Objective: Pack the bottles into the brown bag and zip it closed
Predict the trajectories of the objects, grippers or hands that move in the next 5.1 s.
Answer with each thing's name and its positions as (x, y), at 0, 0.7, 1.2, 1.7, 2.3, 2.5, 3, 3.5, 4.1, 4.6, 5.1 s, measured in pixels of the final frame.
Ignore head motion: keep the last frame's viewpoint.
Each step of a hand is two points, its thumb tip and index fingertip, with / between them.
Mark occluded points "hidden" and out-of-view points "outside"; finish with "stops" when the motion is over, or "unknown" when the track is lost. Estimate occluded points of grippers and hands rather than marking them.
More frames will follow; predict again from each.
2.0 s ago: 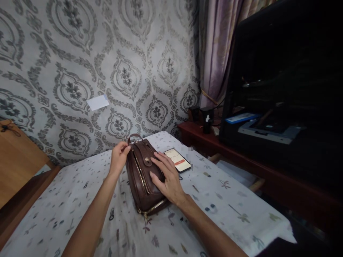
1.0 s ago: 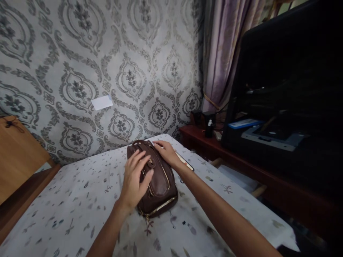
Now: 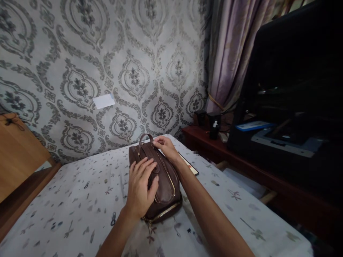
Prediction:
left hand: (155, 176)/(158, 164) (154, 175)/(158, 164) (142, 161)/(143, 155) (139, 149)/(138, 153) (140, 146)/(137, 150) (141, 150)/(138, 154) (138, 150)/(139, 155) (139, 151)/(138, 158) (139, 154)/(139, 160) (176, 256)/(188, 233) outside
right hand: (151, 142)/(155, 143) (151, 143)/(152, 147) (152, 143)/(154, 147) (153, 146)/(154, 148) (149, 142)/(150, 144) (151, 146)/(154, 150) (149, 158)/(148, 150) (149, 158)/(148, 149) (149, 158)/(148, 150) (156, 153)/(153, 150) (164, 155)/(159, 154)

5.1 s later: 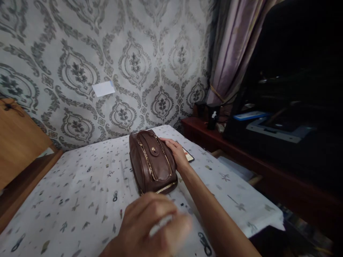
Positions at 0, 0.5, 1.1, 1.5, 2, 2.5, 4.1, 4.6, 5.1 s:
left hand: (159, 239)/(179, 223) (153, 194)/(165, 180) (153, 191)/(162, 176) (153, 195)/(164, 183) (158, 201)/(168, 195) (158, 201)/(165, 195) (164, 184)/(173, 172) (162, 184)/(170, 171) (160, 184)/(169, 173)
right hand: (164, 141)/(159, 140) (165, 142)/(161, 140) (166, 142)/(161, 140) (167, 140)/(162, 140) (169, 140)/(163, 141) (166, 144)/(161, 137) (173, 139)/(167, 136) unknown

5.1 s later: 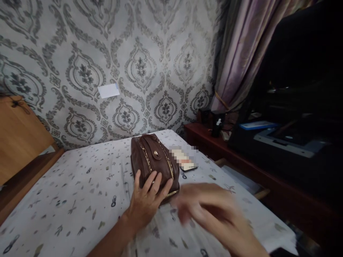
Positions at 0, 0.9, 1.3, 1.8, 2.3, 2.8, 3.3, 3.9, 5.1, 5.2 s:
brown leather bag: (154, 165) (155, 170) (156, 171) (156, 171) (158, 172) (156, 169) stops
left hand: (161, 192)/(170, 181) (155, 137)/(158, 134) (157, 140)/(157, 142) (157, 140)/(157, 144) (159, 141)/(161, 142) (157, 199)/(168, 187) (156, 196)/(166, 185) stops

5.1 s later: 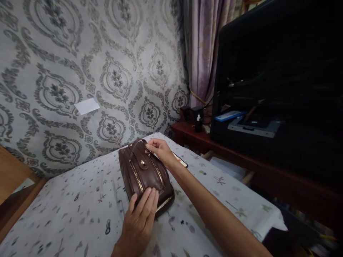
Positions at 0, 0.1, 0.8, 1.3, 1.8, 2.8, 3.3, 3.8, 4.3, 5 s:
left hand: (148, 211)/(158, 196) (148, 211)/(158, 196) (148, 211)/(158, 195) (149, 211)/(159, 195) (149, 216)/(159, 205) (129, 156)/(128, 157) (131, 158)/(128, 158) (132, 161)/(130, 162) (135, 166)/(133, 162) (145, 186)/(131, 164)
right hand: (144, 145)/(148, 148) (144, 146)/(148, 149) (145, 147)/(149, 151) (149, 148)/(149, 148) (150, 183)/(153, 162) (148, 189)/(154, 166) (148, 189)/(153, 165) (148, 189)/(154, 166) (150, 188)/(153, 166) (146, 150)/(147, 157)

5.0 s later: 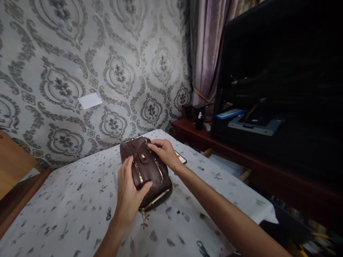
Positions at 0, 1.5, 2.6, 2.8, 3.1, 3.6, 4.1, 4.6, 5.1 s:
left hand: (145, 178)/(132, 157) (150, 179)/(141, 162) (150, 179)/(141, 162) unknown
right hand: (147, 144)/(147, 150) (145, 142)/(146, 146) (146, 144)/(149, 151) (146, 143)/(148, 150) (150, 150)/(149, 146) (152, 175)/(158, 151) (152, 180)/(159, 151) stops

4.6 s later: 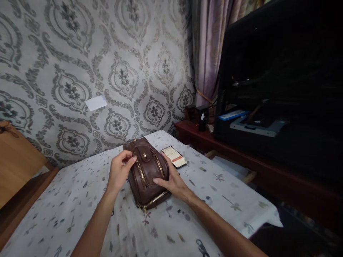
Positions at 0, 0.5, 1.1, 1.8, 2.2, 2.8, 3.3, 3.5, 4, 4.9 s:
left hand: (137, 156)/(134, 158) (137, 162)/(134, 155) (148, 186)/(154, 180) (150, 192)/(158, 184) (151, 192)/(158, 184) (150, 192)/(158, 183) (145, 188)/(151, 178) (135, 161)/(134, 158) (137, 156)/(135, 159) (139, 168)/(138, 165)
right hand: (154, 179)/(160, 151) (154, 179)/(160, 151) (154, 179)/(160, 151) (150, 149)/(152, 154) (153, 149)/(155, 156) (153, 162)/(153, 148) (158, 175)/(158, 150) (158, 176)/(159, 150) (156, 181)/(159, 150) (157, 182)/(159, 150)

